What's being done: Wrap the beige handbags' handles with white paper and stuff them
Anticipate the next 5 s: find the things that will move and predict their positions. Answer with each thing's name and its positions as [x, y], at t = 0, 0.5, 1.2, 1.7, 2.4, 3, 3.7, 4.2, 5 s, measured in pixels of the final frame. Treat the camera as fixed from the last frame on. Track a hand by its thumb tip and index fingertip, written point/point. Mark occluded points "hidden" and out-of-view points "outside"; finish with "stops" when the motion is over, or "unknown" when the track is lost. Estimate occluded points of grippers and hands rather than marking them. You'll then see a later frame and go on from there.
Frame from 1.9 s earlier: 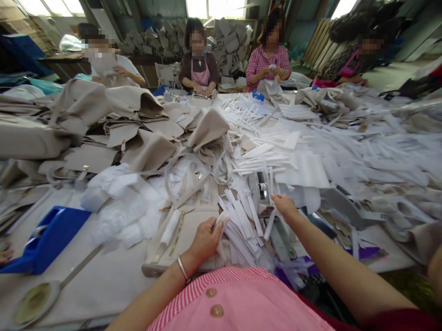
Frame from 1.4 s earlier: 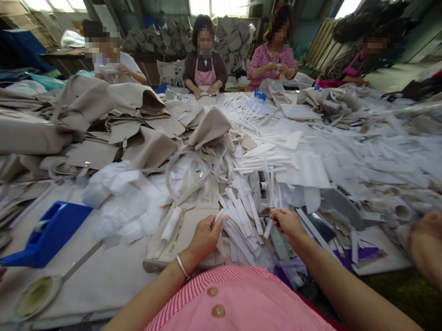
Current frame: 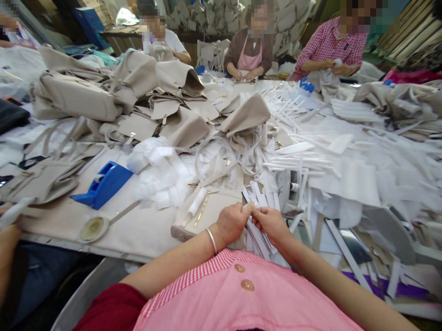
small white paper wrap: [249, 209] [250, 205] [245, 206] [248, 209] [253, 219] [253, 215] stops
left hand: [246, 215]/[252, 204] [247, 209]/[250, 202] [247, 203]/[252, 203] [251, 207]/[246, 195] [248, 229]/[244, 235] [246, 231]/[246, 237] [245, 227]/[241, 238] [247, 225]/[241, 235] [246, 227]/[240, 231]
right hand: [250, 209]/[253, 218] [250, 210]/[254, 205] [250, 207]/[249, 210] [250, 209]/[249, 214] [257, 217]/[255, 221] [245, 225]/[246, 225] [275, 211]/[274, 206] [299, 202]/[299, 205] [274, 223]/[276, 229]

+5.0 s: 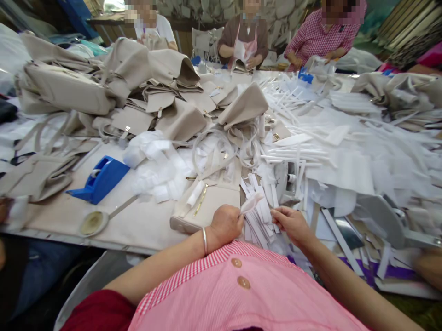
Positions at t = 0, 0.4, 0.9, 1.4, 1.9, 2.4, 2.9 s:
small white paper wrap: [251, 202] [255, 206] [255, 204] [251, 204] [248, 203] [247, 205] [237, 206]
left hand: [244, 217]/[238, 221] [243, 220]/[241, 221] [243, 217]/[241, 220] [241, 215]/[240, 219] [240, 216]/[242, 220] [238, 219]/[243, 217] [232, 204]/[226, 210]
right hand: [271, 212]/[273, 218] [245, 212]/[247, 223] [246, 212]/[246, 221] [243, 214]/[244, 219] [243, 214]/[242, 216] [244, 218]/[241, 218] [239, 214]/[241, 222]

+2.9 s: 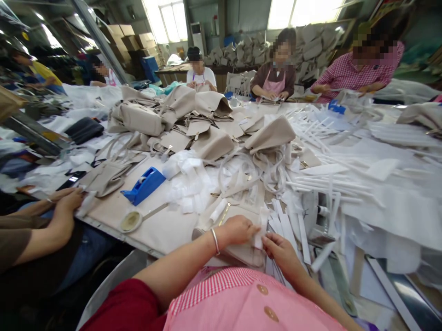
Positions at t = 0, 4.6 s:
beige handbag: [231, 225] [240, 217]
left hand: [256, 225]/[249, 231] [222, 203]/[219, 208]
right hand: [263, 237]/[264, 246] [318, 140]/[316, 140]

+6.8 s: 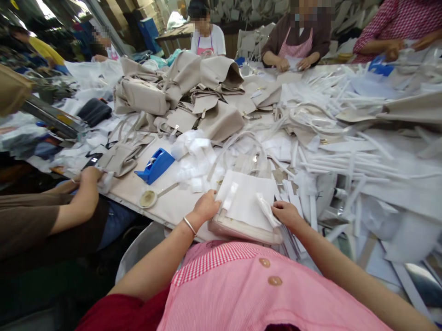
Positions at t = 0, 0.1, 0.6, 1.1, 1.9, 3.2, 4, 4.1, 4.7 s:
beige handbag strap with wrapped buckle: [257, 154] [257, 154] [257, 154] [257, 154] [253, 156] [246, 140] [275, 157] [272, 156] [254, 159]
left hand: [219, 201]/[217, 193] [220, 202]/[218, 202] [219, 209]/[217, 215] [220, 208]/[214, 213] [220, 190]/[221, 193] [238, 139]/[230, 141] unknown
right hand: [271, 208]/[273, 214] [274, 209]/[275, 214] [277, 214]/[278, 219] [277, 200]/[280, 207] [250, 151]/[251, 154] [273, 152]/[271, 149] [272, 178]/[262, 181] [271, 184]/[263, 184] [260, 189]/[260, 192]

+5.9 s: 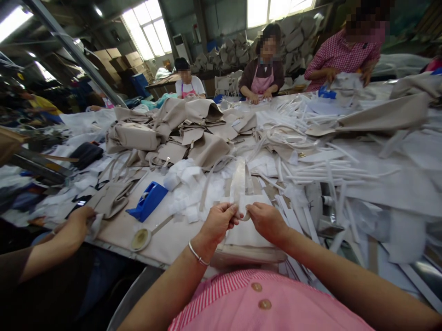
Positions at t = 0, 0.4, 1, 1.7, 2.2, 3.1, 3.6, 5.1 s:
beige handbag strap with wrapped buckle: [240, 187] [240, 191] [244, 189] [241, 189] [240, 189] [245, 193] [245, 195] [252, 201]
left hand: [240, 205]/[239, 212] [241, 211]/[238, 216] [246, 211]/[245, 215] [244, 215]/[243, 218] [241, 216]/[238, 223] [246, 218]/[243, 224] [249, 226]/[242, 235] [250, 223]/[246, 231]
right hand: [250, 212]/[247, 215] [249, 216]/[251, 220] [246, 209]/[252, 215] [245, 211]/[247, 220] [244, 220]/[246, 227] [246, 226]/[248, 232] [244, 221]/[252, 227] [254, 211]/[259, 221]

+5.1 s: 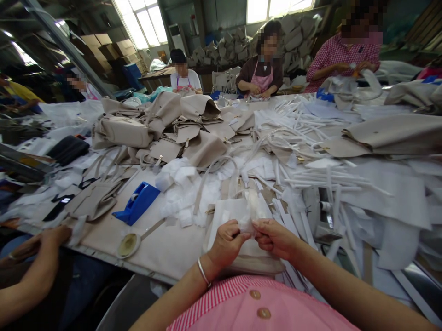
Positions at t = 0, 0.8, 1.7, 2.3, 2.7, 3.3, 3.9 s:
beige handbag strap with wrapped buckle: [251, 210] [243, 208] [244, 201] [243, 187] [243, 187] [254, 200] [250, 199]
left hand: [250, 234]/[244, 243] [246, 218]/[241, 226] [250, 206]/[243, 214] [244, 179]/[238, 183] [242, 178]/[237, 184] [259, 211]/[256, 214] [255, 200]/[250, 207]
right hand: [254, 221]/[259, 231] [246, 231]/[253, 240] [250, 217]/[251, 221] [250, 199]/[250, 200] [250, 201]/[254, 203] [255, 197]/[262, 204] [251, 209]/[252, 213]

